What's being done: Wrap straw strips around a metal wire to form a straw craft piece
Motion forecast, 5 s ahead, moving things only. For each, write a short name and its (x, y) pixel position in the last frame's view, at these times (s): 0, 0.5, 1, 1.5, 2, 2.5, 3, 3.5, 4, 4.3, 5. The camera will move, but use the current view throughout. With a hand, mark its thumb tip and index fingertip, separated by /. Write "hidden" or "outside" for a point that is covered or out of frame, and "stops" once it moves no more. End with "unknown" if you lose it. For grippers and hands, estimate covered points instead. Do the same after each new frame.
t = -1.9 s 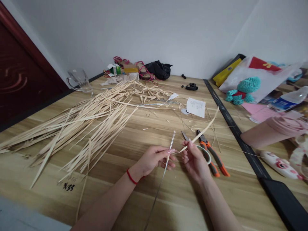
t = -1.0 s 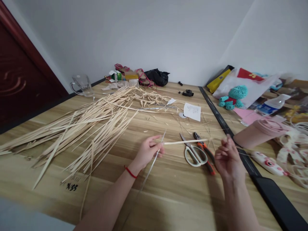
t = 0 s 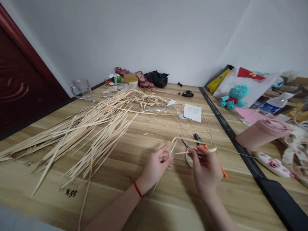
thin metal wire: (159, 180) (159, 182) (159, 182) (159, 182) (160, 182) (160, 182) (159, 178) (158, 172) (162, 176) (161, 177) (166, 179)
flat straw strip: (193, 150) (193, 150) (196, 150) (196, 150) (196, 151) (189, 144) (186, 143) (165, 148) (168, 150) (167, 148) (169, 150)
left hand: (172, 159)/(169, 145) (173, 160)/(170, 146) (176, 162)/(172, 147) (176, 162)/(169, 144) (176, 162)/(168, 145) (176, 160)/(167, 145) (174, 158)/(171, 154) (170, 153)/(167, 149) (172, 153)/(173, 153) (167, 146)/(171, 151) (163, 151)/(167, 151)
right hand: (193, 151)/(197, 148) (196, 151)/(201, 146) (196, 156)/(194, 153) (196, 156)/(195, 152) (192, 155)/(190, 152) (183, 150)/(184, 142) (182, 150)/(181, 145) (165, 161)/(162, 170) (166, 162)/(164, 163) (169, 159)/(164, 160) (170, 159)/(166, 162)

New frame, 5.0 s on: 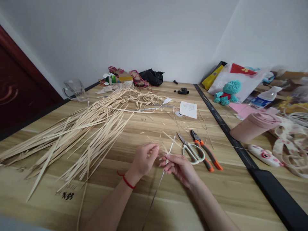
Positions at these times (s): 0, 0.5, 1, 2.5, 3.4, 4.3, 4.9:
thin metal wire: (162, 175) (157, 181) (156, 181) (171, 169) (167, 174) (166, 178) (166, 178)
flat straw strip: (165, 148) (165, 149) (164, 149) (155, 148) (152, 169) (151, 175) (151, 175)
left hand: (159, 149)/(163, 148) (157, 142)/(157, 153) (156, 139)/(155, 148) (148, 138)/(140, 156) (163, 146)/(166, 155) (161, 154)/(163, 154) (160, 152)/(158, 156)
right hand: (166, 156)/(162, 159) (155, 169)/(152, 173) (152, 170)/(150, 176) (177, 147)/(173, 149) (167, 153)/(165, 161) (164, 159)/(161, 165) (162, 159)/(162, 169)

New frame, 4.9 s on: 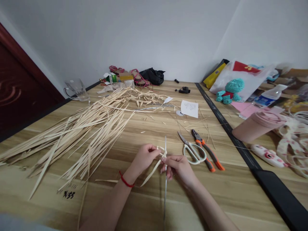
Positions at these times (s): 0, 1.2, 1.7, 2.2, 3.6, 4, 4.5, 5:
thin metal wire: (166, 178) (167, 181) (170, 181) (171, 181) (172, 180) stops
flat straw strip: (151, 175) (150, 184) (152, 187) (152, 188) (155, 187) (155, 185) stops
left hand: (160, 152)/(159, 155) (161, 160)/(161, 156) (161, 160)/(164, 156) (163, 158)/(163, 157) (164, 157)/(162, 158) (161, 147)/(165, 150) (159, 144)/(156, 159) (162, 148)/(156, 157)

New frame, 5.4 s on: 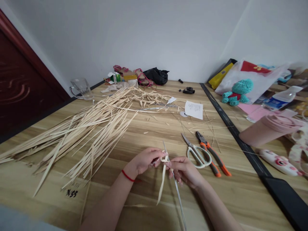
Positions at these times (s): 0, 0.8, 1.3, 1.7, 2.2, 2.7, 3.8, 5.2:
left hand: (168, 154)/(163, 161) (164, 154)/(165, 161) (165, 151)/(165, 156) (166, 153)/(163, 156) (166, 157)/(167, 154) (166, 155)/(168, 149) (163, 148)/(166, 149) (164, 150)/(165, 147)

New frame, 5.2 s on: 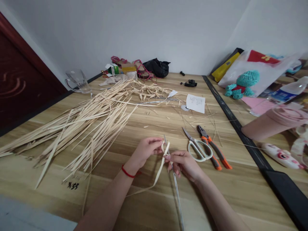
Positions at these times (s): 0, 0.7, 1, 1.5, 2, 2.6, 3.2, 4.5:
thin metal wire: (175, 177) (180, 177) (183, 177) (182, 178) (179, 177) (178, 177) (178, 173) (178, 173)
flat straw strip: (158, 176) (158, 175) (159, 176) (160, 175) (159, 177) (160, 175) (154, 169) (151, 173)
left hand: (164, 144)/(165, 141) (166, 150)/(171, 148) (168, 154)/(173, 154) (169, 154)/(174, 155) (160, 149)/(166, 153) (160, 136)/(163, 130) (164, 137)/(169, 144) (174, 156)/(168, 166)
right hand: (166, 158)/(165, 162) (171, 155)/(170, 160) (173, 154)/(170, 159) (172, 156)/(170, 161) (169, 160)/(168, 165) (169, 160)/(167, 164) (172, 153)/(169, 156) (181, 143)/(176, 145)

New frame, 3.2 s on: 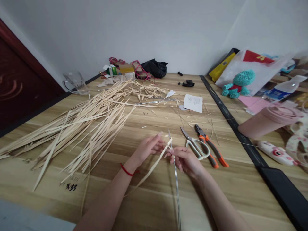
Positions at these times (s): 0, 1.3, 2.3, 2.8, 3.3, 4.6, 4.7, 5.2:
thin metal wire: (176, 172) (175, 171) (168, 170) (179, 171) (183, 171) (175, 174) (175, 174) (180, 184)
flat straw strip: (152, 168) (148, 172) (148, 171) (151, 164) (156, 164) (158, 141) (158, 141) (160, 143)
left hand: (162, 136)/(166, 144) (171, 156)/(165, 165) (169, 152)/(166, 164) (169, 148)/(164, 161) (173, 153)/(167, 166) (159, 139)/(165, 142) (160, 139)/(166, 141) (162, 142)/(167, 143)
right hand: (170, 152)/(167, 155) (178, 143)/(173, 144) (176, 145)/(173, 143) (179, 139)/(177, 148) (181, 140)/(177, 143) (170, 148)/(164, 146) (169, 150)/(163, 148) (161, 153)/(159, 160)

